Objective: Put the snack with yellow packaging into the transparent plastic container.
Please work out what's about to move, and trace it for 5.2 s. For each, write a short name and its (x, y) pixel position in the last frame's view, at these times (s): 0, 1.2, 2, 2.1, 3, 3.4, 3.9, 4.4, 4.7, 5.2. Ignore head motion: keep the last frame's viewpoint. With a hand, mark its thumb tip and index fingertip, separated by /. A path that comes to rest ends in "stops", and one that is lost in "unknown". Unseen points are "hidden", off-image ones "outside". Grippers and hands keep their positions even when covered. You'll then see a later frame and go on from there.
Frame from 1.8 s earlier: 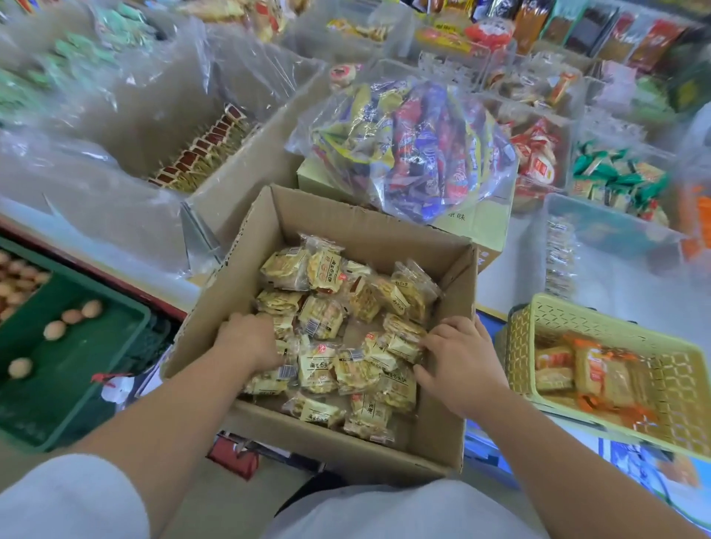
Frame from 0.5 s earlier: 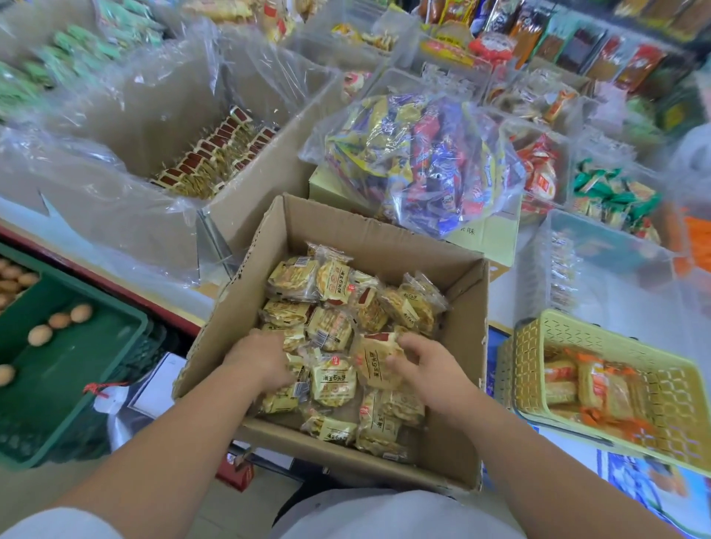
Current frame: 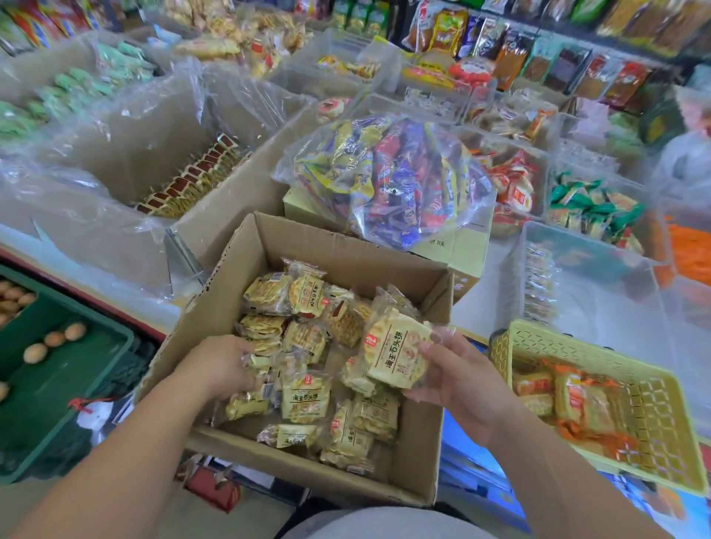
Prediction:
yellow snack packet: (397, 349) (661, 337) (576, 345) (576, 343) (571, 339) (582, 340) (597, 341) (614, 342) stops
yellow snack packet: (258, 372) (681, 348) (655, 322) (648, 323) (645, 325) (693, 340) outside (658, 300) (605, 327) (597, 333)
yellow snack packet: hidden (617, 392) (608, 367) (602, 367) (599, 374) (622, 386) (636, 397) (603, 373) (608, 373) (596, 368)
left hand: (258, 381)/(253, 345) (627, 349)/(592, 331) (615, 328)/(575, 321) (610, 329)/(571, 323) (599, 330)/(572, 325) (646, 331)/(585, 331) (652, 365)/(617, 353) (597, 338)/(583, 333) (602, 338)/(581, 331) (592, 334)/(568, 331)
right hand: (417, 344)/(415, 342) (676, 330)/(616, 317) (579, 331)/(567, 331) (576, 333)/(564, 337) (576, 339)/(562, 332) (656, 366)/(636, 313) (670, 296)/(641, 301) (637, 296)/(642, 288) (591, 324)/(588, 327) (574, 318)/(567, 329)

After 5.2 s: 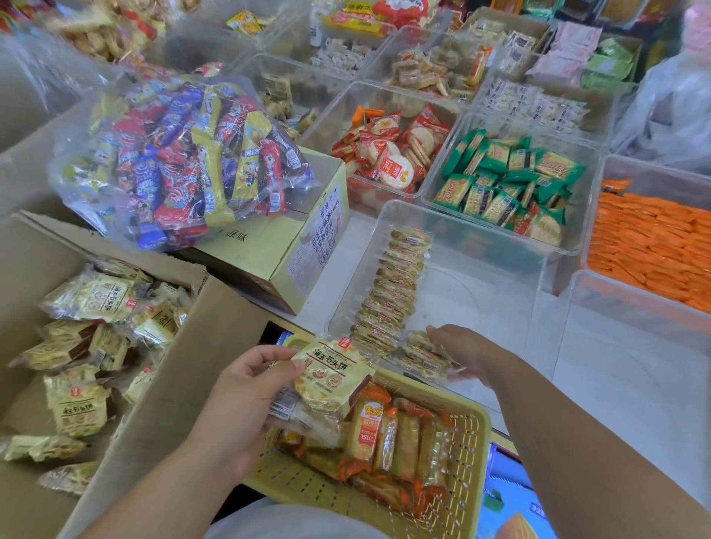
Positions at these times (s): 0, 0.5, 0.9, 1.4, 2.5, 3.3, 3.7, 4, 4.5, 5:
yellow snack packet: (330, 374) (328, 370) (326, 367) (351, 393) (417, 335) (427, 335) stops
yellow snack packet: (302, 415) (298, 414) (292, 411) (309, 434) (351, 363) (343, 349) (390, 365) (396, 374) (405, 371) (455, 321)
left hand: (305, 369)/(301, 358) (301, 364)/(298, 356) (298, 360)/(296, 352) (329, 376)/(329, 371) (347, 340)/(326, 307) (320, 327)/(350, 322) (335, 320)/(360, 344) (354, 361)/(353, 358) (357, 367)/(356, 366) (432, 360)/(437, 344)
right hand: (427, 325)/(429, 336) (417, 334)/(414, 332) (416, 323)/(418, 314) (385, 395)/(367, 355) (405, 329)/(409, 314) (382, 367)/(386, 300) (398, 347)/(392, 351) (408, 356)/(401, 356) (420, 349)/(413, 347) (425, 323)/(424, 307)

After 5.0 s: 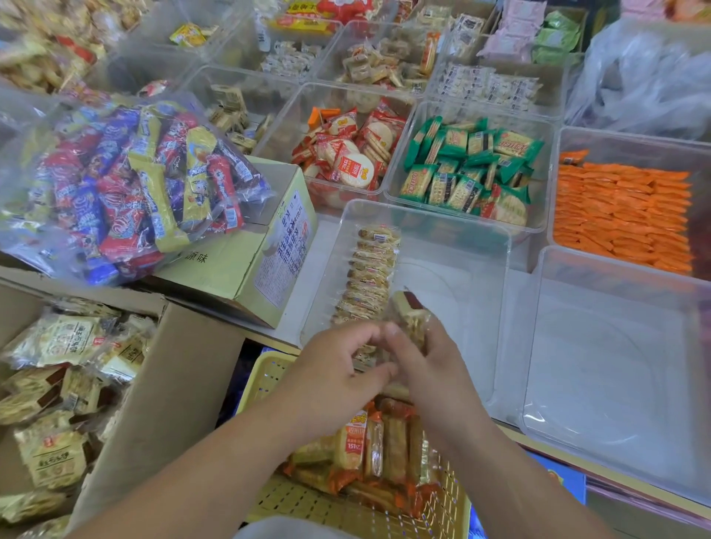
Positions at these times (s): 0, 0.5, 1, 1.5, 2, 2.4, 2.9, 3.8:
yellow snack packet: (408, 322) (414, 299) (398, 316) (407, 317) stops
yellow snack packet: hidden hidden hidden hidden (9, 477) (52, 469) (55, 480) outside
left hand: (399, 362)/(404, 344) (357, 355)/(309, 303) (355, 356)/(316, 300) (158, 442)/(147, 401) outside/(12, 441) (14, 504)/(79, 412) (33, 500)/(90, 429) outside
right hand: (388, 325)/(388, 308) (416, 304)/(417, 297) (397, 310)/(398, 307) (221, 390)/(237, 347) (10, 509)/(56, 459) (42, 491)/(103, 455) (47, 489)/(104, 463) outside

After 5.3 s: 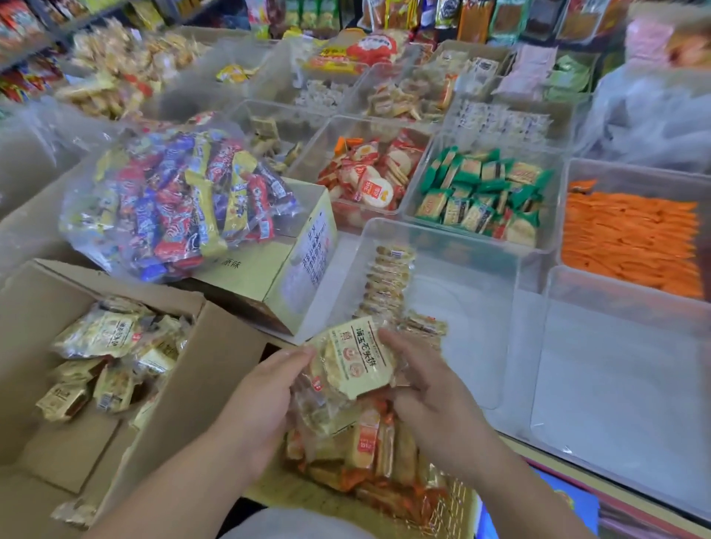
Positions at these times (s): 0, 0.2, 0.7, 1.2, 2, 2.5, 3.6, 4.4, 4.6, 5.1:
yellow snack packet: (355, 356) (372, 360) (445, 301) (431, 299) (419, 316) (423, 309) stops
yellow snack packet: (322, 395) (337, 383) (347, 333) (337, 333) (341, 335) (354, 340) (425, 303) (421, 310) (426, 305) (426, 305)
yellow snack packet: hidden hidden (345, 373) (336, 372) (337, 376) (342, 387) (336, 360) (353, 345) (351, 335) (378, 338)
left hand: (307, 352)/(328, 358) (320, 344)/(344, 347) (316, 330)/(336, 331) (304, 330)/(323, 330) (310, 331)/(327, 331) (340, 335)/(342, 345) (337, 341)/(318, 312) (340, 334)/(332, 310) (329, 330)/(333, 322) (333, 318)/(363, 340)
right hand: (398, 395)/(371, 335) (412, 393)/(389, 340) (479, 299)/(463, 296) (463, 305)/(447, 299) (419, 314)/(421, 313) (403, 379)/(374, 311) (430, 296)/(435, 305) (413, 305)/(416, 292) (412, 308)/(420, 279) (398, 335)/(394, 354)

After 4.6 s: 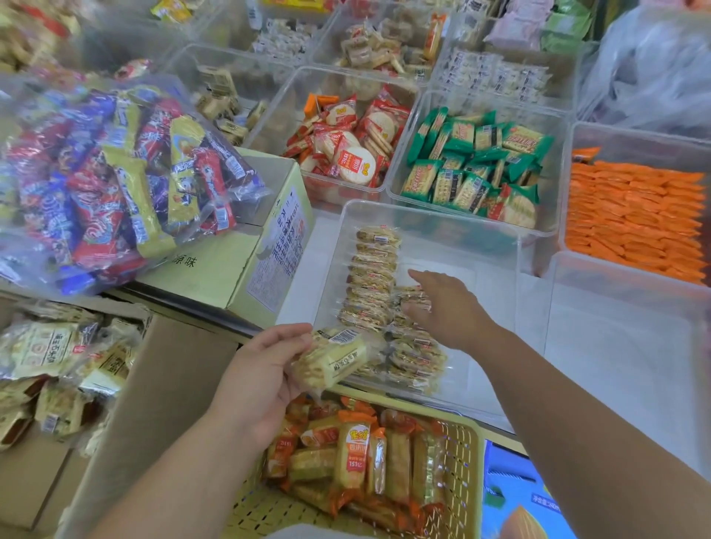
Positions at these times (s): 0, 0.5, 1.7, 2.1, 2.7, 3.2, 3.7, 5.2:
yellow snack packet: (334, 357) (365, 364) (427, 270) (413, 285) (412, 283) (424, 283) stops
left hand: (308, 344)/(311, 332) (312, 335)/(349, 356) (361, 366)/(308, 310) (359, 365)/(308, 312) (359, 360)/(309, 310) (193, 459)/(184, 408) outside outside
right hand: (402, 305)/(409, 269) (392, 360)/(387, 380) (429, 271)/(437, 276) (404, 273)/(406, 274) (406, 274)/(424, 258) (300, 337)/(316, 309) outside/(52, 431) (9, 471)/(81, 421)

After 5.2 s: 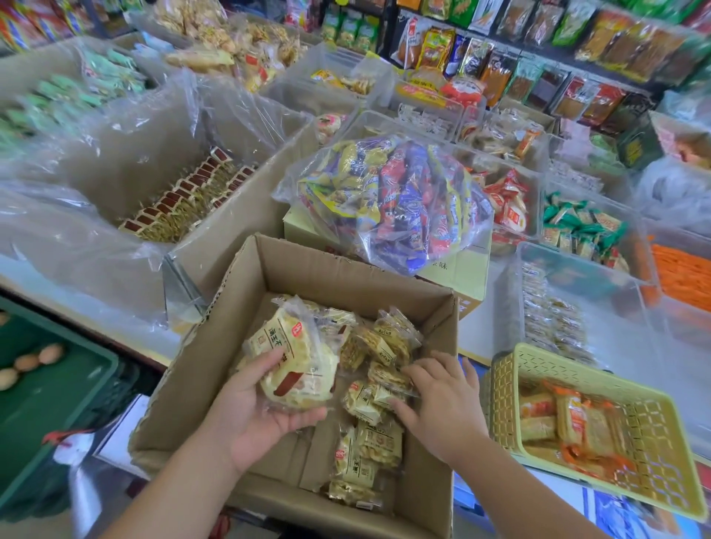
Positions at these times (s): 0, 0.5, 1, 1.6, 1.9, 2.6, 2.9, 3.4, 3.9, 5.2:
bunch of yellow snack packets: (293, 356) (313, 392) (244, 447) (307, 385) (434, 372) (632, 374) (643, 341) (612, 297) (598, 303) (613, 310)
yellow snack packet: (354, 495) (354, 495) (337, 489) (407, 388) (477, 378) (639, 381) (655, 347) (640, 303) (596, 279) (610, 288)
left hand: (288, 353)/(308, 351) (297, 381)/(314, 376) (233, 445)/(244, 419) (312, 371)/(285, 362) (427, 366)/(415, 363) (603, 365)/(558, 357) (613, 338)/(576, 340) (581, 296)/(574, 307) (573, 302)/(547, 308) (579, 312)/(563, 318)
right hand: (389, 394)/(401, 370) (380, 391)/(373, 372) (342, 493)/(315, 475) (421, 380)/(414, 353) (492, 404)/(489, 377) (635, 402)/(630, 380) (655, 360)/(651, 349) (635, 322)/(625, 308) (613, 294)/(597, 281) (584, 339)/(570, 306)

